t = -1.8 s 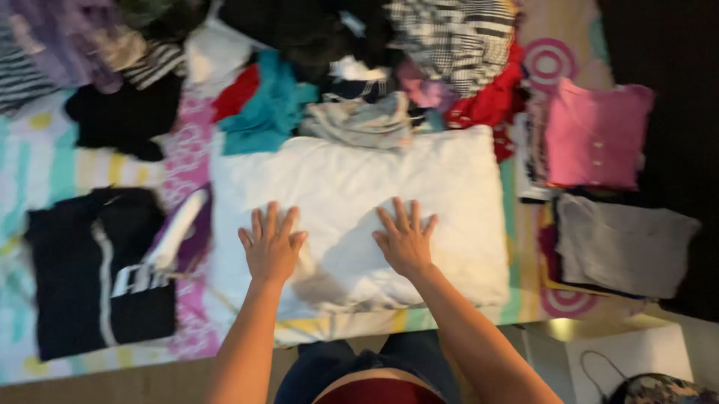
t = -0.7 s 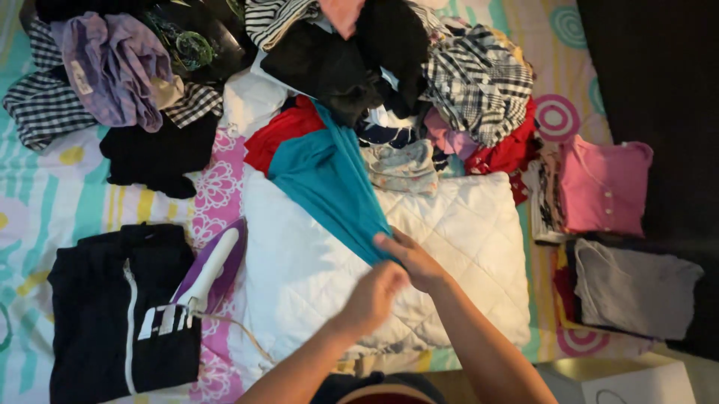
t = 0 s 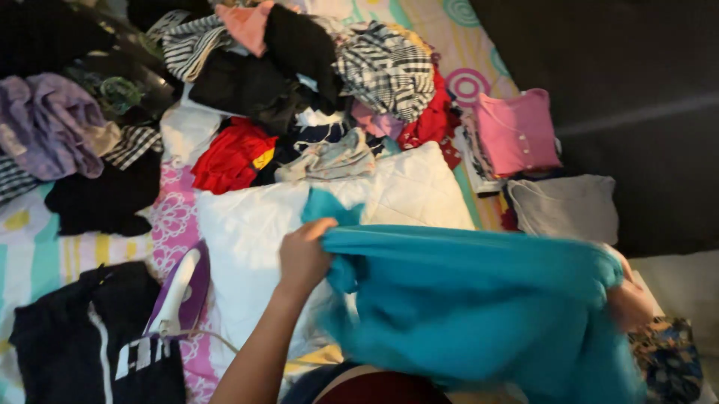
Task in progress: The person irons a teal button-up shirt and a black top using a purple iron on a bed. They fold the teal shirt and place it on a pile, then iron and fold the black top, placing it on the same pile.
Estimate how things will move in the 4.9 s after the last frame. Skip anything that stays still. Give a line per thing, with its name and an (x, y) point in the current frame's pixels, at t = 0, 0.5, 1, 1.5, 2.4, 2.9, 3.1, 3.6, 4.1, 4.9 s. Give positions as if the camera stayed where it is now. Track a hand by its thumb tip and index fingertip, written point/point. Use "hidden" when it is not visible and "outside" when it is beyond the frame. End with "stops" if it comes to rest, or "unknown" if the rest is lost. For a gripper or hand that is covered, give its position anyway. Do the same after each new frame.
teal button-up shirt: (477, 303) (353, 145) (316, 191) (324, 222) (335, 216) (318, 226) (316, 224) (310, 226) (307, 228) (300, 228)
purple and white iron: (180, 292) (180, 292) (180, 292) (180, 292) (183, 253) (269, 271) (302, 286) (317, 267) (365, 261) (397, 231)
left hand: (330, 238)/(335, 223) (128, 101)/(116, 75) (199, 277)/(208, 249) (197, 319)/(196, 315) (194, 259)/(171, 263) (288, 269)/(268, 256) (315, 288)/(304, 264) (340, 271)/(327, 253) (388, 269)/(379, 245) (419, 234)/(405, 205)
right hand: (485, 271)/(465, 249) (553, 89)/(554, 75) (464, 238)/(440, 228) (431, 300)/(431, 268) (460, 251)/(477, 246) (435, 227)/(448, 228) (440, 225)/(441, 226) (438, 221)/(438, 225) (431, 227)/(429, 230) (435, 245)/(438, 247)

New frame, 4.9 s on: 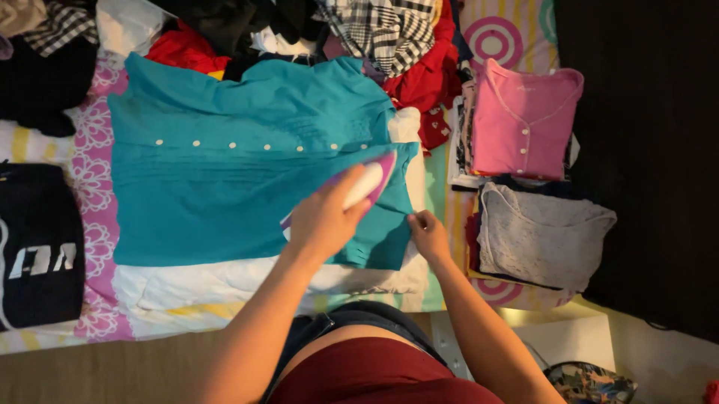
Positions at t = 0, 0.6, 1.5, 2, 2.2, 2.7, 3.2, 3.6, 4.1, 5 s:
teal button-up shirt: (258, 166) (265, 165) (277, 168) (284, 164) (264, 167) (273, 160) (270, 184) (282, 183) stops
purple and white iron: (346, 193) (345, 240) (129, 239) (117, 226) (149, 235) (128, 223) (107, 260) (126, 215) (229, 231) (258, 236)
left hand: (368, 203)/(358, 165) (372, 263)/(383, 236) (151, 231)/(123, 217) (169, 234)/(175, 222) (220, 263)/(200, 235) (169, 234)/(177, 216) (144, 275)/(157, 265) (158, 221)/(125, 184) (259, 232)/(254, 205) (284, 240)/(291, 218)
right hand: (408, 217)/(412, 220) (411, 217)/(410, 227) (414, 210)/(414, 216) (426, 219)/(436, 211) (398, 221)/(413, 198) (378, 241)/(354, 209) (366, 307)/(344, 263) (393, 222)/(406, 207) (401, 227)/(422, 223) (416, 226)/(434, 229)

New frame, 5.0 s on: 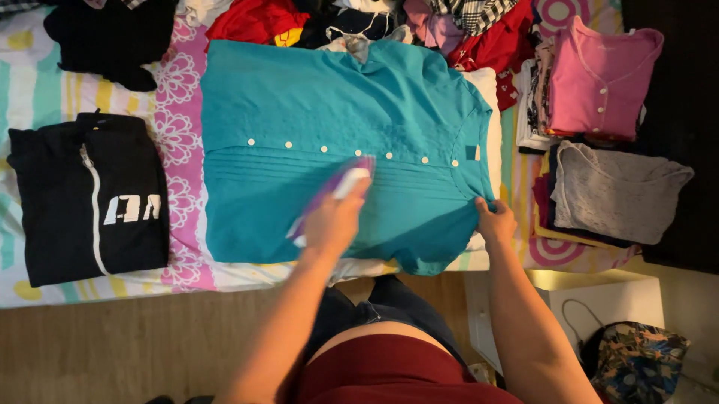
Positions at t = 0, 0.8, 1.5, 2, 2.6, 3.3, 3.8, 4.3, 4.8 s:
teal button-up shirt: (343, 151) (356, 163) (342, 173) (338, 186) (340, 167) (346, 152) (352, 168) (360, 188) (356, 184)
purple and white iron: (335, 200) (300, 163) (269, 176) (359, 157) (169, 228) (199, 234) (195, 245) (349, 151) (305, 139)
left hand: (360, 204)/(367, 183) (307, 155)/(292, 124) (273, 155)/(263, 135) (364, 140)/(367, 115) (205, 224)/(209, 210) (235, 237)/(232, 239) (229, 237)/(204, 215) (366, 167)/(373, 138) (326, 125)/(312, 104)
right hand: (477, 199)/(491, 203) (480, 174)/(501, 174) (455, 134)/(480, 144) (480, 139)/(480, 144) (454, 195)/(486, 185) (458, 241)/(471, 240) (451, 250)/(478, 248) (492, 156)/(513, 157) (477, 141)/(483, 144)

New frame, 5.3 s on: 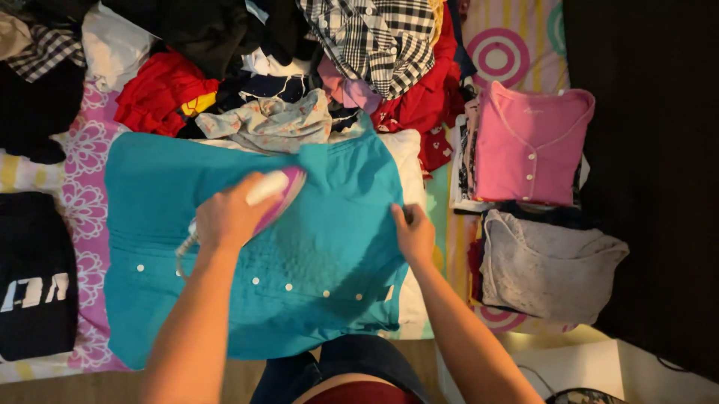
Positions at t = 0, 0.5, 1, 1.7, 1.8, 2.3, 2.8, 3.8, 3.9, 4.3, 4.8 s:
teal button-up shirt: (270, 247) (264, 253) (286, 246) (263, 228) (263, 228) (262, 226) (261, 234) (216, 218) stops
purple and white iron: (256, 204) (310, 215) (144, 228) (220, 185) (183, 165) (220, 147) (284, 186) (127, 216) (104, 218) (60, 213) (78, 214)
left hand: (276, 196)/(258, 175) (338, 219)/(329, 189) (155, 204)/(148, 192) (248, 179)/(249, 151) (207, 153)/(206, 146) (248, 150)/(243, 118) (322, 183)/(324, 158) (158, 203)/(142, 179) (132, 204)/(113, 184) (108, 209)/(101, 187) (147, 198)/(131, 167)
right hand: (392, 206)/(403, 213) (389, 211)/(403, 212) (417, 207)/(430, 203) (324, 216)/(344, 186) (325, 216)/(344, 186) (402, 199)/(424, 181) (413, 214)/(432, 213) (225, 241)/(228, 206) (227, 247)/(227, 211) (227, 258)/(227, 216) (327, 230)/(332, 209)

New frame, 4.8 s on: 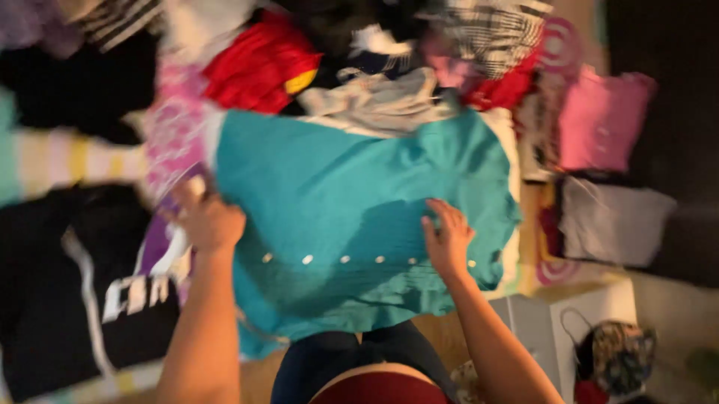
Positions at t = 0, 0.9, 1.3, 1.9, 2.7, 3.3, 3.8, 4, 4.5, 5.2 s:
teal button-up shirt: (359, 224) (376, 228) (384, 224) (374, 231) (416, 228) (457, 150) (383, 182) (383, 188) (380, 190) (371, 193)
purple and white iron: (171, 224) (194, 238) stops
left hand: (228, 203)/(208, 170) (247, 205)/(231, 203) (264, 212)/(255, 189) (246, 197)/(230, 197) (161, 128)/(158, 122) (152, 194)/(155, 204) (219, 250)/(218, 250) (228, 262)/(223, 271) (289, 218)/(301, 187) (224, 220)/(225, 213)
right hand: (422, 224)/(427, 204) (506, 212)/(511, 216) (504, 213)/(517, 214) (512, 214)/(520, 216) (651, 146)/(630, 140) (668, 207)/(649, 225) (521, 233)/(525, 239) (525, 241)/(532, 247) (499, 197)/(512, 187) (493, 185)/(498, 180)

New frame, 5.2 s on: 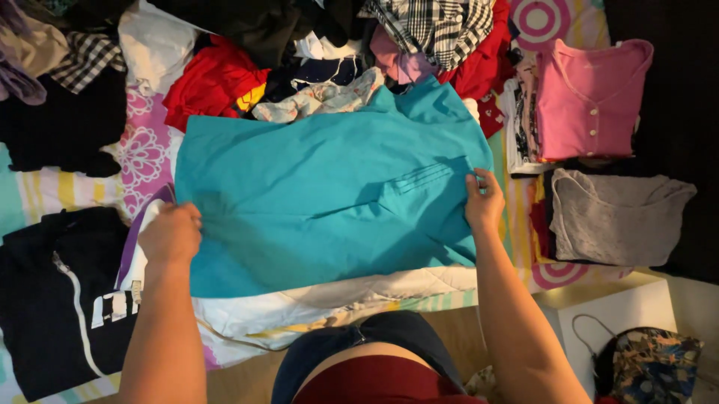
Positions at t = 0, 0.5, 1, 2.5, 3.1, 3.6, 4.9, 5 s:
teal button-up shirt: (335, 193) (338, 187) (332, 182) (331, 185) (342, 193) (329, 200) (333, 209) (340, 210)
left hand: (194, 225)/(195, 219) (403, 184)/(395, 187) (391, 210)/(387, 202) (269, 269)/(290, 248) (284, 280)/(272, 249) (256, 163)/(259, 144) (205, 189)/(206, 175) (207, 198)/(207, 186)
right hand: (469, 177)/(475, 172) (485, 170)/(483, 165) (471, 245)/(467, 227) (490, 243)/(493, 248) (476, 226)/(498, 217) (405, 134)/(414, 119) (508, 148)/(499, 135) (506, 165)/(501, 153)

